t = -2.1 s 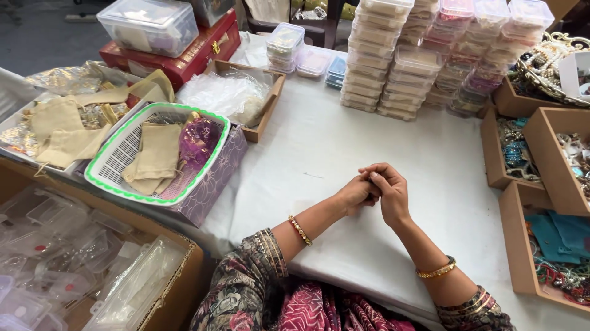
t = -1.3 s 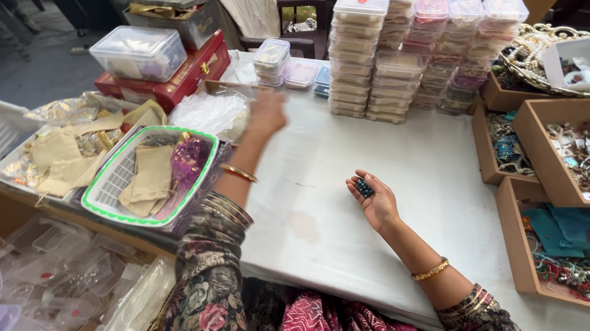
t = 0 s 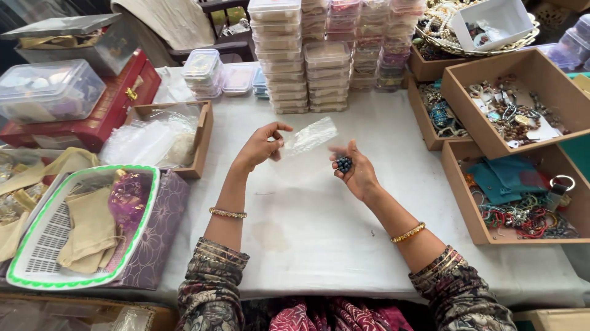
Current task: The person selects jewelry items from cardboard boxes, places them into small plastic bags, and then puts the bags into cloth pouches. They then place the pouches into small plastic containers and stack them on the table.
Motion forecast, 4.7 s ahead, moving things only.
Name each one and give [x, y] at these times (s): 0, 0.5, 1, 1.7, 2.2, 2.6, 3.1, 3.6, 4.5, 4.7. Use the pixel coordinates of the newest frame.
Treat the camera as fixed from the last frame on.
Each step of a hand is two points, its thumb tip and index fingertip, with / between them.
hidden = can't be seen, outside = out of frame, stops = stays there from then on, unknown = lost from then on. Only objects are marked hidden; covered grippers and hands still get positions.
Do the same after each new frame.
dark blue beaded jewelry: [344, 165] hidden hidden [359, 157] [349, 158] [321, 180] [315, 181] [322, 157] [334, 162] [330, 163]
small clear plastic bag: [310, 137] [315, 169] [306, 177] [314, 189] [318, 188] [317, 187] [319, 168] [332, 153] [333, 142] [331, 141]
left hand: [283, 142]/[291, 132] [317, 144]/[314, 137] [321, 168]/[327, 166] [324, 161]/[325, 161] [332, 161]/[333, 161] [329, 158]/[328, 158] [307, 139]/[300, 127] [314, 149]/[320, 146] [312, 144]/[307, 130] [311, 141]/[300, 120]
right hand: [351, 140]/[330, 149] [328, 168]/[332, 173] [324, 176]/[336, 178] [355, 141]/[348, 142] [361, 136]/[348, 138] [359, 138]/[349, 133] [336, 156]/[342, 135] [349, 142]/[360, 124] [359, 135]/[370, 123] [355, 138]/[371, 118]

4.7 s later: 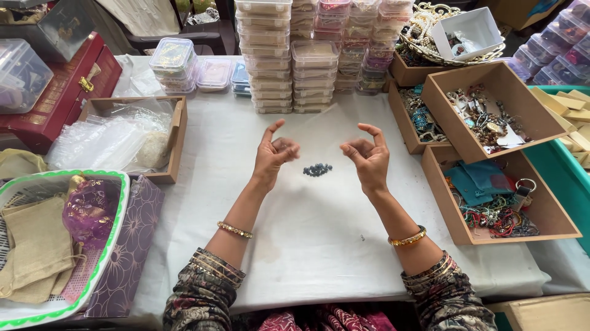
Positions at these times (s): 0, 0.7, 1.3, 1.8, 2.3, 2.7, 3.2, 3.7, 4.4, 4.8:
dark blue beaded jewelry: [317, 170] [304, 166] [313, 167] [307, 148] [322, 173] [311, 184] [311, 184] [312, 185] [321, 176] [320, 174]
small clear plastic bag: [318, 147] [317, 144] [319, 158] [317, 134] [328, 160] [318, 172] [317, 175] [317, 178] [324, 166] [324, 167]
left hand: [298, 147]/[284, 124] [290, 144]/[282, 137] [301, 157]/[298, 156] [305, 152]/[303, 149] [323, 154]/[308, 136] [316, 161]/[317, 153] [314, 156]/[315, 149] [306, 159]/[312, 160] [319, 164]/[320, 161] [317, 160]/[321, 157]
right hand: [343, 145]/[359, 125] [344, 148]/[350, 138] [347, 148]/[349, 145] [345, 147]/[355, 131] [338, 155]/[334, 150] [337, 154]/[332, 151] [333, 157]/[334, 156] [337, 164]/[331, 164] [330, 158]/[332, 146] [328, 160]/[329, 157]

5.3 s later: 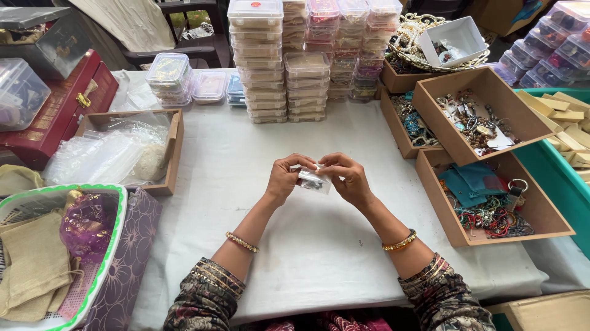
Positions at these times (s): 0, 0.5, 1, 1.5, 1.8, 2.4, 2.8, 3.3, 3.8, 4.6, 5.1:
dark blue beaded jewelry: [313, 183] [317, 169] [312, 174] [316, 167] [312, 172] [315, 169] [316, 166] [318, 164] [318, 167] [310, 169] [313, 171]
small clear plastic bag: [313, 179] [316, 167] [311, 171] [317, 166] [313, 172] [313, 166] [316, 166] [318, 164] [318, 167] stops
left hand: [307, 173]/[313, 168] [304, 165]/[313, 158] [309, 168]/[312, 160] [315, 176]/[321, 159] [313, 166]/[315, 162] [312, 164]/[312, 158] [304, 157]/[310, 154] [312, 168]/[307, 159] [305, 167]/[304, 165] [307, 160]/[309, 158] [312, 164]/[310, 162]
right hand: [326, 171]/[317, 172] [318, 176]/[318, 162] [310, 186]/[313, 161] [322, 169]/[324, 160] [319, 169]/[317, 164] [321, 169]/[321, 165] [325, 163]/[324, 163] [328, 161]/[327, 162] [328, 163]/[327, 163] [317, 175]/[317, 159] [320, 171]/[315, 164]

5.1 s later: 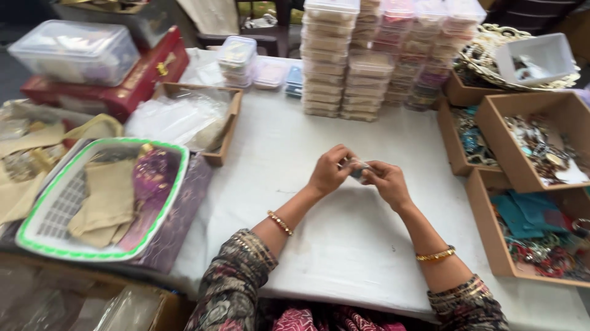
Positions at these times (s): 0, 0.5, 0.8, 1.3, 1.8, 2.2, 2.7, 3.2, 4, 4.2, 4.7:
dark blue beaded jewelry: [357, 171] [354, 172] [349, 176] [342, 177] [360, 164] [377, 159] hidden hidden hidden hidden hidden
small clear plastic bag: [359, 169] [357, 170] [352, 174] [345, 176] [363, 163] [380, 158] [353, 173] [360, 175] [373, 180] [378, 180] hidden
beige cloth drawstring pouch: [109, 193] [109, 193] [109, 193] [107, 202] [220, 87] [341, 161] [344, 151] [334, 150] [358, 171] [361, 173] [362, 174]
left hand: [358, 163]/[356, 161] [336, 163]/[336, 137] [167, 149]/[166, 130] [102, 203]/[104, 199] [249, 103]/[251, 102] [341, 185]/[339, 177] [341, 167]/[343, 165] [354, 170]/[347, 167] [356, 164]/[354, 169] [364, 169]/[362, 165] [357, 173]/[354, 170]
right hand: [363, 171]/[359, 164] [360, 174]/[356, 168] [352, 178]/[351, 170] [347, 181]/[345, 172] [361, 167]/[362, 160] [378, 162]/[381, 153] [363, 176]/[359, 171] [358, 174]/[361, 174] [362, 174]/[362, 169] [363, 172]/[365, 168] [363, 172]/[359, 166]

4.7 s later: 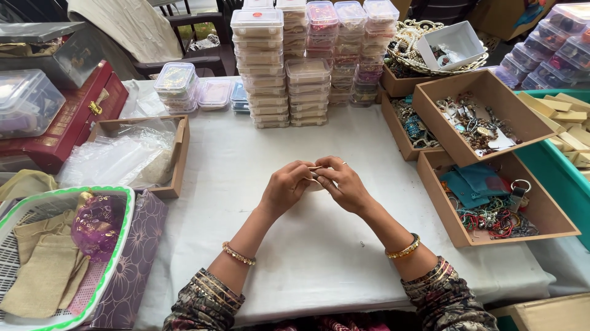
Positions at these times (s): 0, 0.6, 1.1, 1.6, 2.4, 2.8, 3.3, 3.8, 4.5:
beige cloth drawstring pouch: [312, 182] [307, 184] [299, 198] [302, 187] [310, 182] [308, 180] [310, 190] [313, 185] [322, 168]
left hand: [313, 179]/[309, 177] [309, 168]/[304, 168] [308, 172]/[302, 172] [306, 169]/[305, 170] [307, 171]/[306, 165] [310, 173]/[304, 149] [308, 190]/[305, 179] [307, 184]/[304, 180] [308, 181]/[309, 165]
right hand: [318, 177]/[314, 172] [319, 180]/[321, 171] [310, 200]/[312, 193] [313, 192]/[312, 182] [318, 179]/[320, 173] [317, 178]/[324, 160] [317, 184]/[322, 181] [318, 181]/[323, 166] [328, 168]/[329, 157]

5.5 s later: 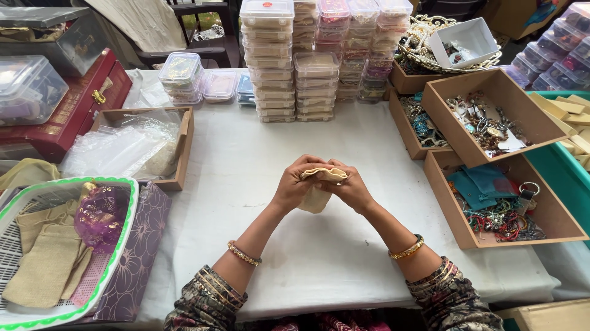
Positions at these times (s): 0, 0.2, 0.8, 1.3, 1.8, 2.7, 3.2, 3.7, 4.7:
beige cloth drawstring pouch: [319, 188] [319, 184] [314, 177] [316, 177] [315, 174] [310, 167] [317, 168] [317, 168] [310, 175]
left hand: [323, 172]/[330, 167] [322, 175]/[327, 161] [304, 187]/[304, 184] [306, 174]/[300, 160] [308, 178]/[301, 169] [311, 170]/[302, 148] [317, 179]/[315, 158] [319, 171]/[321, 156] [313, 170]/[325, 155]
right hand: [317, 183]/[316, 177] [318, 181]/[317, 174] [324, 188]/[324, 181] [321, 178]/[328, 164] [323, 180]/[327, 165] [322, 177]/[320, 148] [321, 174]/[321, 161] [322, 171]/[332, 158] [318, 175]/[315, 177]

